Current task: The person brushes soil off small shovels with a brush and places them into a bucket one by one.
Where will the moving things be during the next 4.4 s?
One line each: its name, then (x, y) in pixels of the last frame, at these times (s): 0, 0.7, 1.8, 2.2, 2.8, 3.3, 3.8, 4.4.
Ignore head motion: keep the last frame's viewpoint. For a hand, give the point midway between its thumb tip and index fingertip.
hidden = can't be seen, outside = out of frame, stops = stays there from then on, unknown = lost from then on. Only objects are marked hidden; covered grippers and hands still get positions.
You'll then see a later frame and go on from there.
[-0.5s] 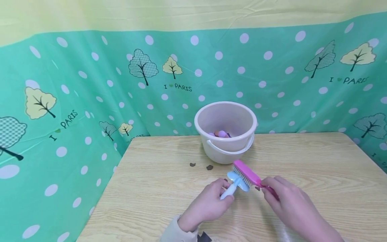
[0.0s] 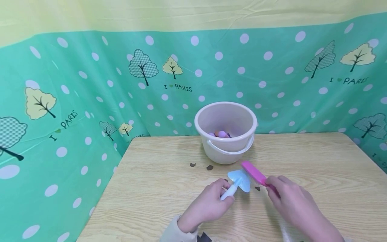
small light blue shovel: (236, 184) (233, 187) (236, 185) (236, 185) (239, 184) (237, 182) (235, 177) (231, 169)
pink brush: (259, 177) (250, 180) (256, 177) (260, 176) (268, 172) (275, 166) (278, 167) (280, 164)
left hand: (232, 196) (231, 194) (232, 195) (233, 196) (235, 193) (231, 192) (229, 188) (225, 180)
right hand: (265, 188) (259, 193) (262, 189) (265, 187) (275, 181) (282, 177) (287, 176) (288, 173)

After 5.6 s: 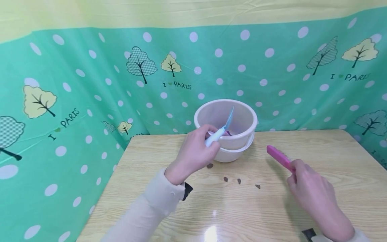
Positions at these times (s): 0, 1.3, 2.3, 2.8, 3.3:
small light blue shovel: (223, 129) (223, 126) (229, 130) (230, 134) (227, 132)
pink brush: (284, 161) (287, 165) (288, 169) stops
left hand: (215, 139) (221, 132) (221, 131) (222, 130) (221, 123)
right hand: (292, 173) (296, 175) (298, 185) stops

